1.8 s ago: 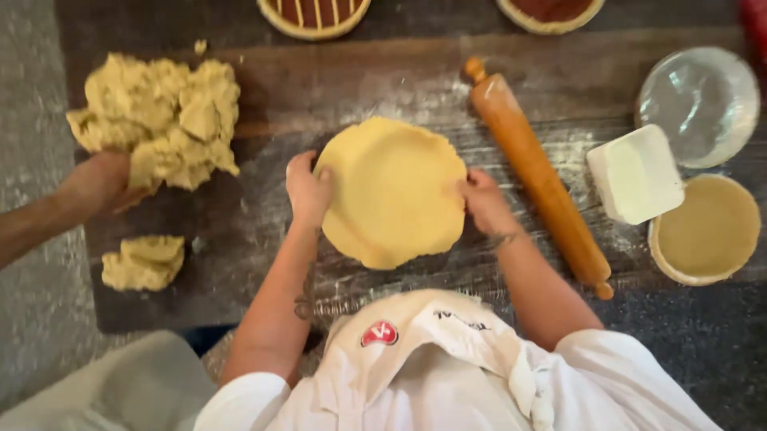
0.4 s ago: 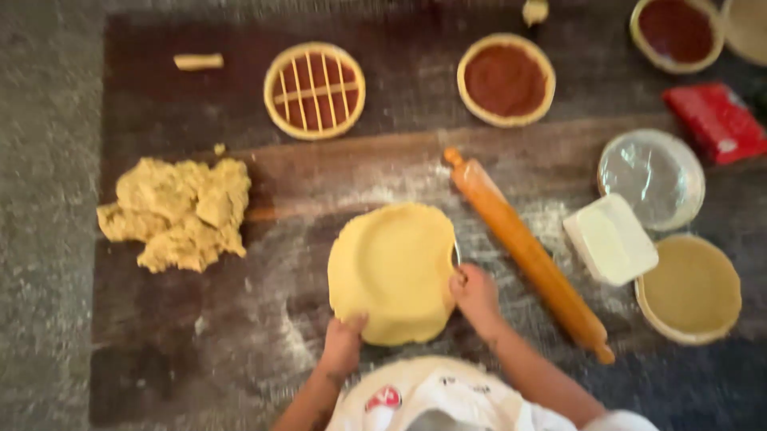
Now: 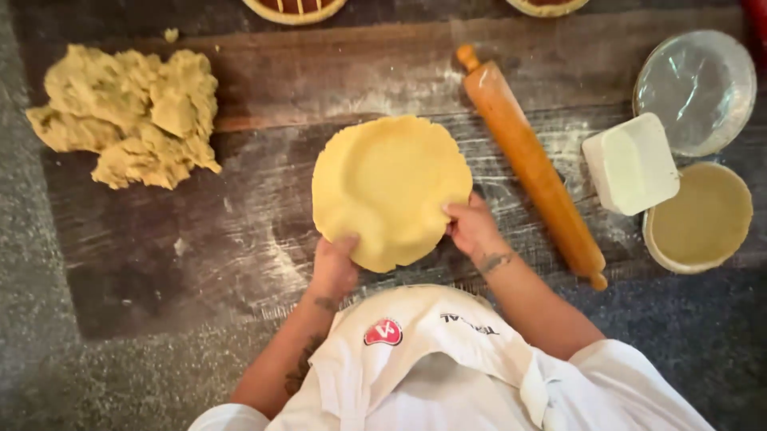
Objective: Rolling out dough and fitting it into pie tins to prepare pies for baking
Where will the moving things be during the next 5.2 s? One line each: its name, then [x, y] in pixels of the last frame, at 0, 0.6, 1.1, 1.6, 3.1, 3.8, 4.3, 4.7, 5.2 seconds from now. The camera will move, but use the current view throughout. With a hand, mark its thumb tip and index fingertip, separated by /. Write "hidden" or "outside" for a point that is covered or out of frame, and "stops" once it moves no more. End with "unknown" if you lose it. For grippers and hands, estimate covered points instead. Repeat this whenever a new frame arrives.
round sheet of rolled dough: [391, 192] [378, 145] [381, 94] [384, 167] [366, 195] [357, 209] [357, 200] [362, 196] [354, 198]
left hand: [357, 231]/[351, 216] [314, 152]/[307, 131] [305, 135]/[294, 119] [340, 217]/[339, 210] [320, 126]/[341, 127] [319, 117]/[347, 132] [329, 112]/[347, 123] [327, 119]/[346, 127] [314, 115]/[348, 122]
right hand: [441, 206]/[450, 189] [455, 128]/[460, 101] [462, 111]/[475, 81] [417, 185]/[432, 154] [334, 218]/[325, 185] [318, 210]/[327, 172] [322, 207]/[335, 166] [331, 209]/[339, 169] [331, 208]/[345, 162]

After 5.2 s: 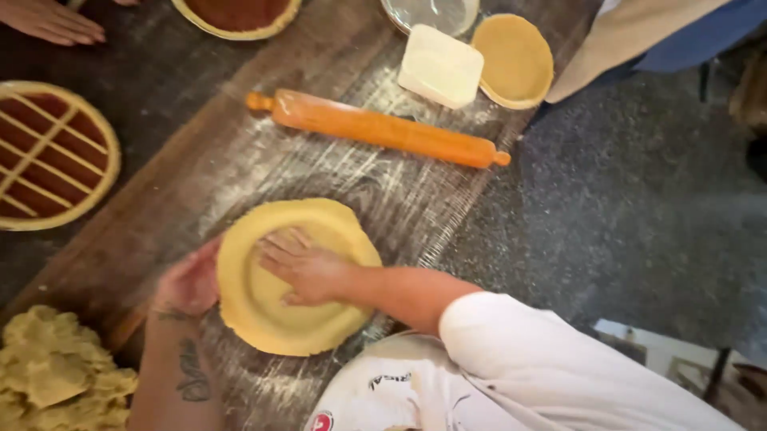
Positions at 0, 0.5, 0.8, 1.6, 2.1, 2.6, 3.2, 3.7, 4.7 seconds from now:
round sheet of rolled dough: [297, 277] [301, 266] [314, 255] [312, 278] [313, 270] stops
black-handled knife: [404, 119] [404, 119] [404, 119] [378, 115] [439, 76] [455, 225] [359, 344] [346, 364] [354, 350]
left hand: [199, 252]/[232, 229] [204, 242]/[236, 218] [199, 246]/[227, 223] [212, 298]/[225, 278] [237, 325]/[236, 305] [277, 327]/[277, 316] [309, 341]/[308, 331] [308, 342]/[309, 333] [303, 342]/[303, 335]
right hand: [288, 303]/[262, 259] [303, 307]/[262, 270] [360, 191]/[342, 186] [411, 119]/[406, 114] [442, 134]/[440, 138] [468, 227]/[461, 218] [360, 353]/[352, 349] [345, 377]/[339, 370] [350, 360]/[344, 357]

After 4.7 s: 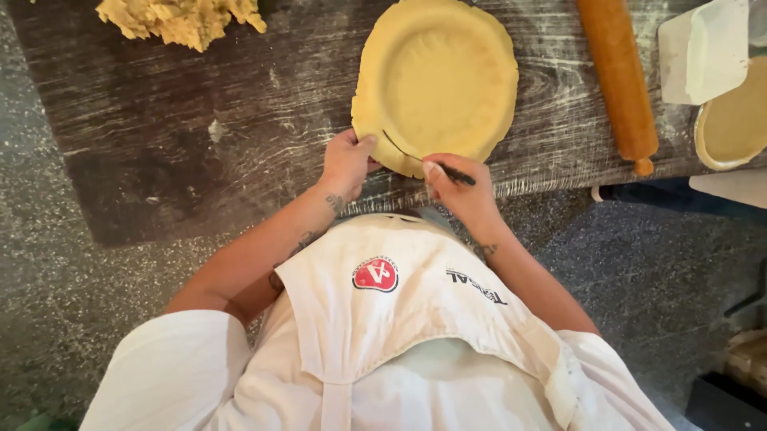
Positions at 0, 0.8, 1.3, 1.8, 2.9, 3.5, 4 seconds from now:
black-handled knife: [436, 166] [446, 177] [464, 175] [491, 181] [521, 162] [531, 136] [548, 117]
left hand: [372, 134]/[370, 132] [476, 132]/[484, 76] [474, 137]/[482, 79] stops
right hand: [427, 169]/[425, 163] [441, 177]/[437, 171] [461, 176]/[459, 173] [483, 178]/[480, 172] [514, 162]/[508, 154] [524, 134]/[517, 138] [542, 124]/[535, 123]

